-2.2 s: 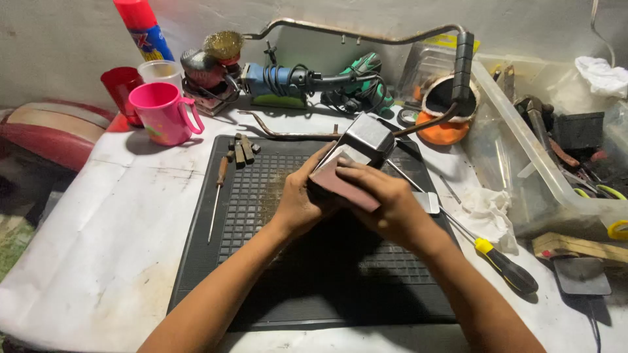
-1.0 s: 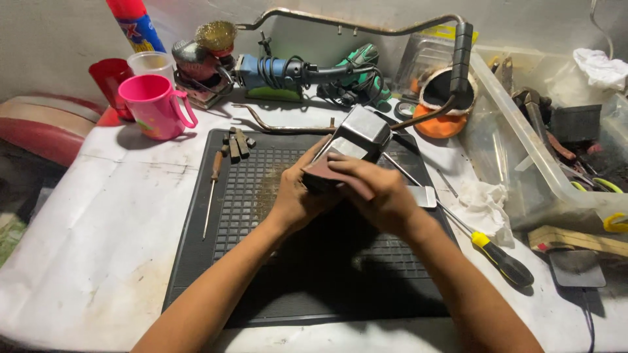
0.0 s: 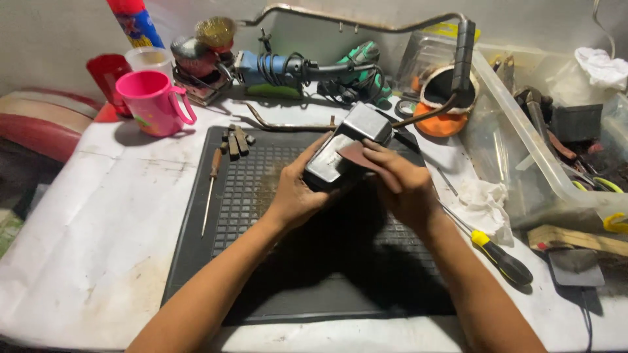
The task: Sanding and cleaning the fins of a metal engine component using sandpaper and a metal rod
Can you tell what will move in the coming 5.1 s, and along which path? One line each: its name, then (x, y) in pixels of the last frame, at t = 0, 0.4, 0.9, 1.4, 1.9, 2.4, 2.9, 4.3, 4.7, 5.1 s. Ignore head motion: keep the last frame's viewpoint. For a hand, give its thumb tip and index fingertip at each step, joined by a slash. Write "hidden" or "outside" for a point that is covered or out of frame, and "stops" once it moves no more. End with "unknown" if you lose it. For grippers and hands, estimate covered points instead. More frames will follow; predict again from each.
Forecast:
reddish-brown sandpaper: (367, 163) (342, 187) (352, 177) (361, 170) (336, 191) (372, 161) (338, 195) (361, 166) (337, 193) (355, 158)
right hand: (369, 174)/(362, 151) (344, 199)/(335, 176) (351, 190)/(350, 170) (376, 183)/(358, 165) (334, 207)/(331, 182) (374, 171)/(368, 150) (345, 202)/(334, 190) (366, 185)/(362, 154) (338, 204)/(333, 175) (355, 172)/(350, 148)

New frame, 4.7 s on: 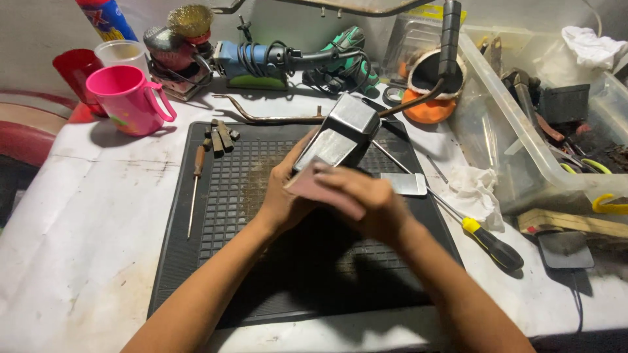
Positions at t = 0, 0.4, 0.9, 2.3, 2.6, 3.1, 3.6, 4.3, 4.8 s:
finned metal engine component: (339, 139) (335, 141) (339, 139) (338, 139) (338, 141) (321, 143) (283, 151) (303, 163) (303, 172)
reddish-brown sandpaper: (324, 190) (340, 153) (324, 183) (305, 198) (311, 193) (382, 134) (400, 149) (385, 164) (371, 172)
left hand: (327, 189)/(316, 135) (330, 188)/(319, 133) (327, 181)/(317, 130) (318, 175)/(312, 133) (319, 177)/(313, 137) (325, 174)/(304, 127) (256, 141)/(254, 151) (313, 178)/(292, 196) (304, 205)/(270, 228)
right hand: (325, 202)/(319, 172) (341, 168)/(335, 143) (328, 204)/(317, 173) (309, 206)/(293, 181) (314, 205)/(304, 178) (355, 172)/(346, 145) (396, 139)/(394, 141) (392, 162)/(401, 140) (363, 186)/(372, 162)

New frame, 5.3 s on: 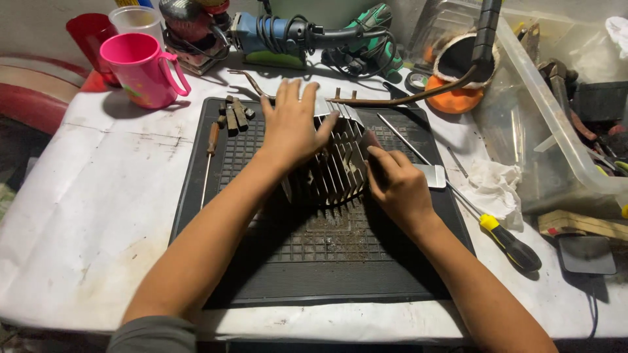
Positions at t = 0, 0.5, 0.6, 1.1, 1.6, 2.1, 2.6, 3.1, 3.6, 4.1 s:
reddish-brown sandpaper: (372, 152) (360, 148) (362, 145) (363, 146) (362, 149) (363, 141) (372, 168) (371, 170) (396, 122) (371, 118)
small flat metal plate: (431, 176) (431, 176) (431, 176) (431, 176) (431, 176) (431, 176) (420, 167) (423, 160) (416, 155) (430, 131)
left hand: (334, 117)/(317, 87) (324, 112)/(306, 94) (325, 112)/(307, 94) (330, 119)/(319, 96) (330, 118)/(319, 96) (333, 123)/(332, 92) (354, 165)/(369, 146) (356, 167)/(365, 149) (377, 129)/(385, 113) (363, 102)/(357, 98)
right hand: (368, 166)/(368, 150) (367, 156)/(360, 125) (371, 168)/(359, 149) (366, 157)/(373, 163) (364, 159)/(374, 170) (363, 150)/(373, 162) (417, 181)/(428, 156) (417, 156)/(430, 140) (426, 140)/(425, 129) (449, 125)/(451, 122)

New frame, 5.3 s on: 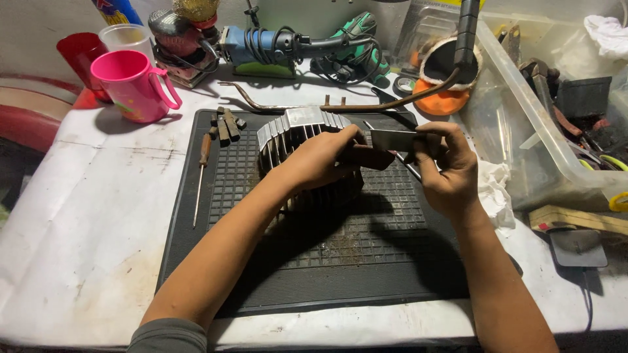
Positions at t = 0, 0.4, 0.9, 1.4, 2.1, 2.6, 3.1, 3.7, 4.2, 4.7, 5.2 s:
reddish-brown sandpaper: (367, 157) (368, 158) (364, 145) (363, 149) (359, 153) (362, 135) (369, 154) (382, 150) (352, 132) (346, 125) (348, 133)
small flat metal plate: (402, 141) (398, 143) (395, 144) (399, 139) (397, 149) (411, 138) (403, 152) (414, 150) hidden hidden hidden
left hand: (347, 175)/(357, 142) (353, 173)/(359, 143) (355, 155)/(362, 125) (362, 163)/(371, 138) (344, 157)/(354, 130) (362, 135)/(360, 97) (372, 147)/(381, 115) (344, 125)/(343, 85) (327, 129)/(325, 105) (327, 125)/(325, 108) (327, 124)/(324, 106)
right hand: (418, 146)/(419, 131) (414, 143)/(414, 132) (414, 147)/(415, 135) (416, 141)/(417, 131) (420, 154)/(417, 142) (423, 139)/(425, 130) (393, 149)/(394, 136) (383, 153)/(397, 141) (351, 135)/(361, 140) (347, 129)/(357, 133) (349, 135)/(360, 141)

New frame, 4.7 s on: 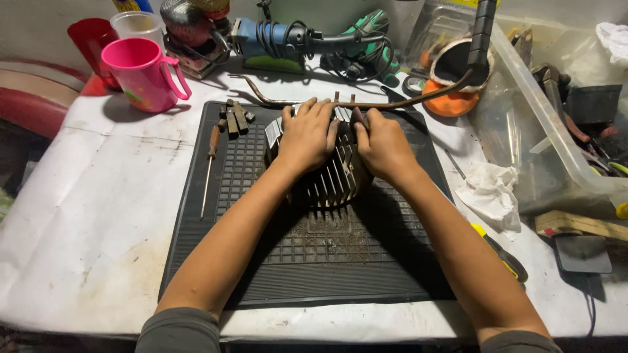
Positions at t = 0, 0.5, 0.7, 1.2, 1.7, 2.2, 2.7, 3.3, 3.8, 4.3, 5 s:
reddish-brown sandpaper: (357, 122) (358, 131) (360, 132) (358, 135) (358, 133) (362, 141) (360, 147) (363, 142) (392, 165) (381, 173) (368, 182)
right hand: (358, 126)/(367, 131) (360, 132)/(370, 138) (358, 138)/(374, 141) (359, 138)/(367, 143) (356, 137)/(366, 144) (360, 143)/(369, 150) (358, 157)/(366, 163) (361, 147)/(368, 156) (395, 143)/(405, 151) (363, 172)/(368, 169) (365, 169)/(370, 172)

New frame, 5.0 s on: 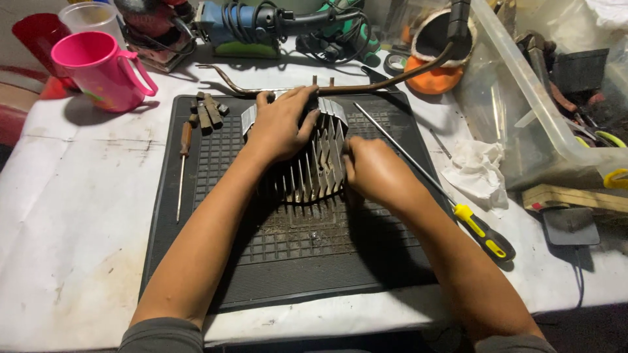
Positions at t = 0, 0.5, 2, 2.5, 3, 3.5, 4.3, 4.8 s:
reddish-brown sandpaper: (349, 172) (366, 171) (344, 166) (344, 132) (347, 133) (341, 141) (340, 122) (343, 117)
right hand: (345, 159)/(352, 161) (365, 152)/(372, 153) (337, 149)/(344, 155) (340, 124)/(347, 130) (345, 124)/(353, 131) (337, 143)/(347, 149) (340, 125)/(345, 132) (338, 122)/(345, 129)

